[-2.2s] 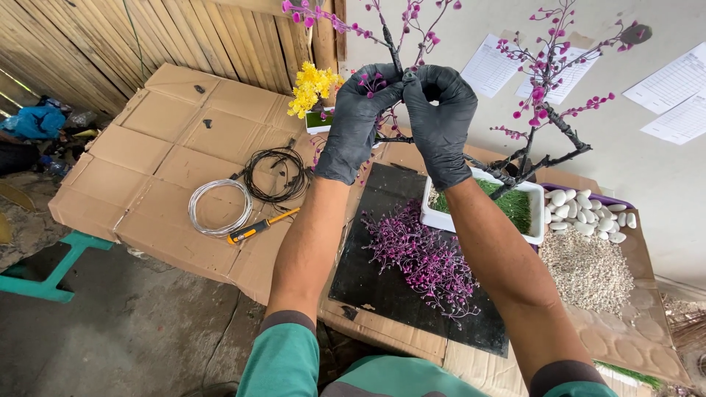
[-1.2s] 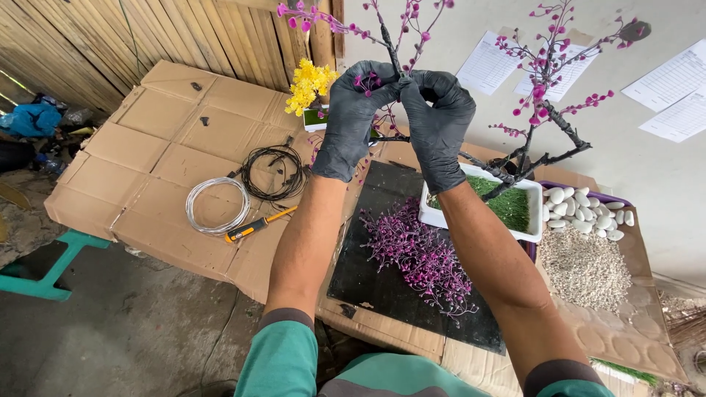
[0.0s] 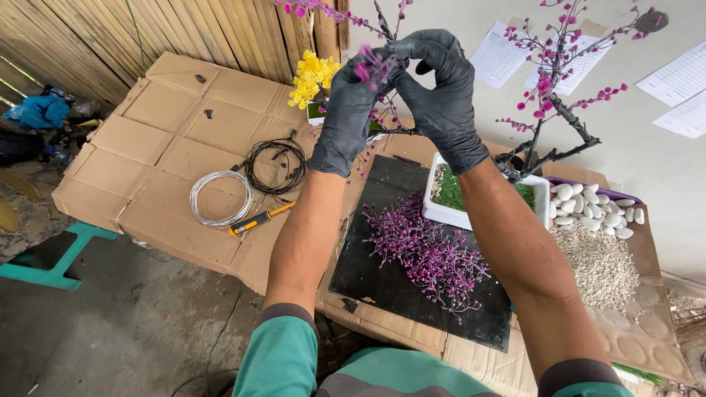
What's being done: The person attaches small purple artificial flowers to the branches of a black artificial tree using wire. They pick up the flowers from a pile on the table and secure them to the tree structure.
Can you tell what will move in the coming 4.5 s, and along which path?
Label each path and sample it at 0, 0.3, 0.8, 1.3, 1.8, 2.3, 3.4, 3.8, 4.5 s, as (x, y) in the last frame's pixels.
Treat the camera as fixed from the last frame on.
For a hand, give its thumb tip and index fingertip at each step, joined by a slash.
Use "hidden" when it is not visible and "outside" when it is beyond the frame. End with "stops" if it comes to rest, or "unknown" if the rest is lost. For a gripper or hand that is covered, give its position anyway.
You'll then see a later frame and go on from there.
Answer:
purple flower sprig: (372, 68) (382, 50) (392, 29) (398, 28) (398, 28) (398, 28) (400, 22) (398, 23) hidden
left hand: (384, 78)/(380, 58) (390, 68)/(385, 51) (394, 80)/(384, 49) (347, 91)/(334, 51) (363, 73)/(360, 46) (375, 59)/(380, 41) (383, 58)/(385, 38) (365, 67)/(367, 40) (365, 259)/(366, 250)
right hand: (390, 67)/(397, 50) (390, 67)/(405, 35) (405, 61)/(426, 28) (414, 66)/(420, 50) (404, 64)/(406, 67) (400, 62)/(407, 61) (398, 63)/(404, 64) (408, 83)/(423, 57) (504, 319)/(502, 314)

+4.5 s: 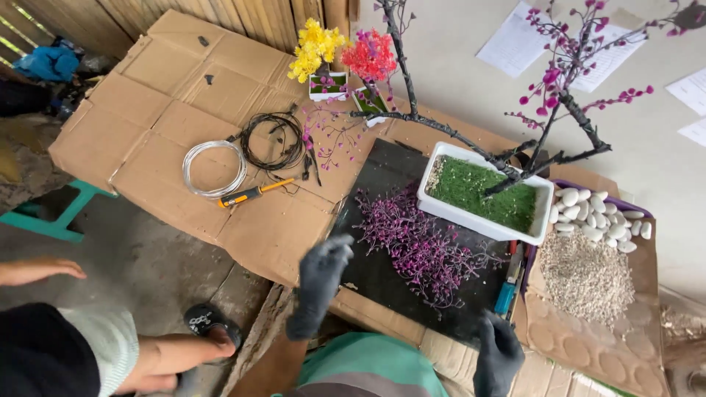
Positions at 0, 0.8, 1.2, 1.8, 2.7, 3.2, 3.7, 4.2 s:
left hand: (346, 247)/(350, 237) (391, 128)/(388, 110) (391, 124)/(390, 113) (397, 116)/(398, 118) (398, 116)/(391, 130) (402, 133)/(399, 132) (351, 251)/(340, 226) (359, 245)/(345, 218)
right hand: (484, 321)/(483, 316) (488, 318)/(487, 314) (504, 341)/(499, 336) (492, 355)/(491, 346) (491, 355)/(491, 348) (494, 355)/(494, 350) (469, 321)/(472, 313) (434, 253)/(442, 234)

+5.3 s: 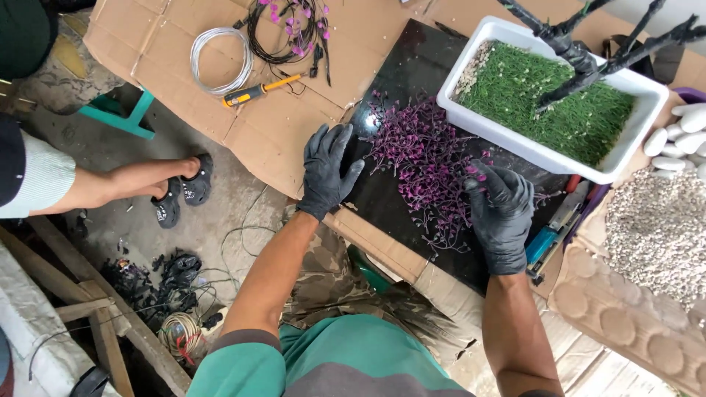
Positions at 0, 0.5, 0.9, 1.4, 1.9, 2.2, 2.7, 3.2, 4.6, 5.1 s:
purple flower sprig: hidden hidden hidden hidden hidden hidden hidden (521, 182) (458, 196) (400, 163)
left hand: (363, 160)/(351, 126) (365, 159)/(354, 126) (365, 158)/(355, 122) (365, 158)/(352, 123) (363, 160)/(350, 127) (363, 162)/(352, 130) (448, 184)/(457, 134) (440, 170)/(442, 136) (444, 200)/(449, 195) (399, 180)/(405, 169)
right hand: (469, 181)/(475, 165) (474, 198)/(491, 171) (475, 192)/(482, 180) (490, 183)/(492, 174) (493, 185)/(504, 176) (468, 208)/(487, 177) (490, 191)/(491, 183) (545, 192)/(563, 187) (474, 197)/(478, 186) (505, 189)/(502, 190)

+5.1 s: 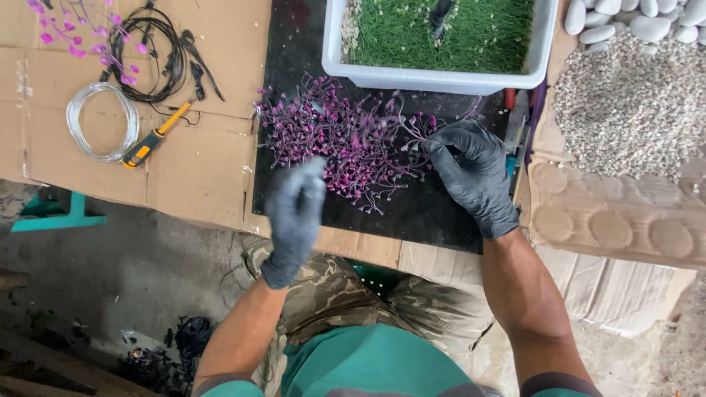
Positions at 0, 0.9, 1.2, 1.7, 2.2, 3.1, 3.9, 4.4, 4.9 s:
purple flower sprig: (312, 161) (288, 157) (282, 162) (281, 162) (282, 163) (304, 149) (381, 124) (336, 125) (354, 141)
purple flower sprig: hidden (420, 134) (407, 140) (405, 136) (407, 127) (405, 130) (395, 160) (381, 152) (412, 133)
left hand: (320, 178)/(321, 165) (333, 172)/(328, 167) (326, 174)/(324, 169) (323, 175)/(319, 174) (325, 173)/(324, 170) (336, 172)/(332, 165) (357, 146)/(374, 123) (321, 134)/(332, 125) (331, 154)/(339, 147)
right hand: (432, 141)/(429, 143) (413, 177)/(415, 165) (430, 144)/(424, 140) (450, 133)/(449, 132) (435, 155)/(441, 126) (449, 134)/(453, 133) (430, 148)/(433, 150) (433, 144)/(437, 145) (458, 127)/(465, 131)

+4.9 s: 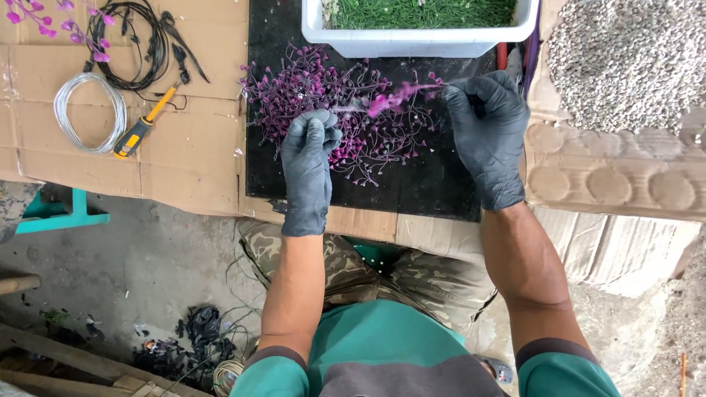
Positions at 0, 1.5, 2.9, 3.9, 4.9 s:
purple flower sprig: (340, 109) (318, 123) (270, 118) hidden hidden
purple flower sprig: (399, 97) (370, 137) (381, 103) (396, 74) (372, 154)
left hand: (317, 124)/(325, 117) (331, 125)/(327, 130) (292, 110)/(277, 113) (346, 149)/(358, 125) (362, 151)/(365, 142)
right hand: (446, 86)/(454, 89) (399, 127)/(399, 128) (427, 101)/(428, 106) (410, 117)/(416, 109) (391, 172)/(398, 167)

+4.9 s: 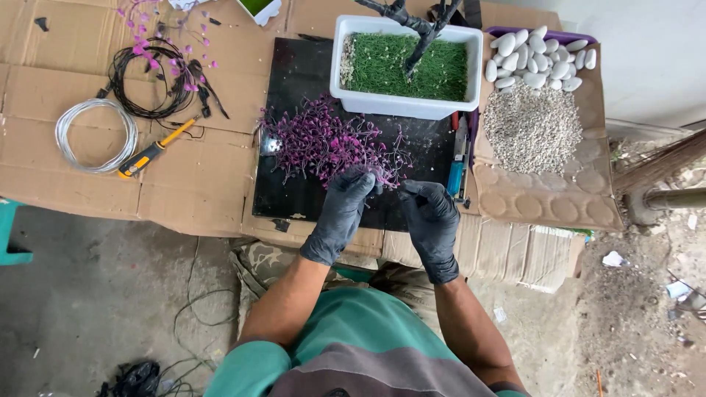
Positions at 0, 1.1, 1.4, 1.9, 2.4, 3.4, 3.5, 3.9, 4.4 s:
purple flower sprig: (382, 178) (346, 189) (322, 196) (316, 199) (320, 190) (324, 74) (320, 58) (315, 45) (302, 87)
left hand: (373, 176)/(374, 170) (355, 211)/(355, 195) (356, 210)/(355, 201) (358, 200)/(354, 205) (357, 193)/(353, 197) (313, 211)/(304, 203) (317, 214)/(307, 197) (316, 215)/(316, 194) (297, 173)/(293, 149)
right hand: (399, 189)/(406, 185) (370, 194)/(370, 204) (361, 203)/(361, 212) (352, 213)/(357, 208) (359, 206)/(358, 201) (317, 159)/(319, 156) (306, 137)/(311, 132) (298, 108)/(304, 94) (315, 147)/(317, 135)

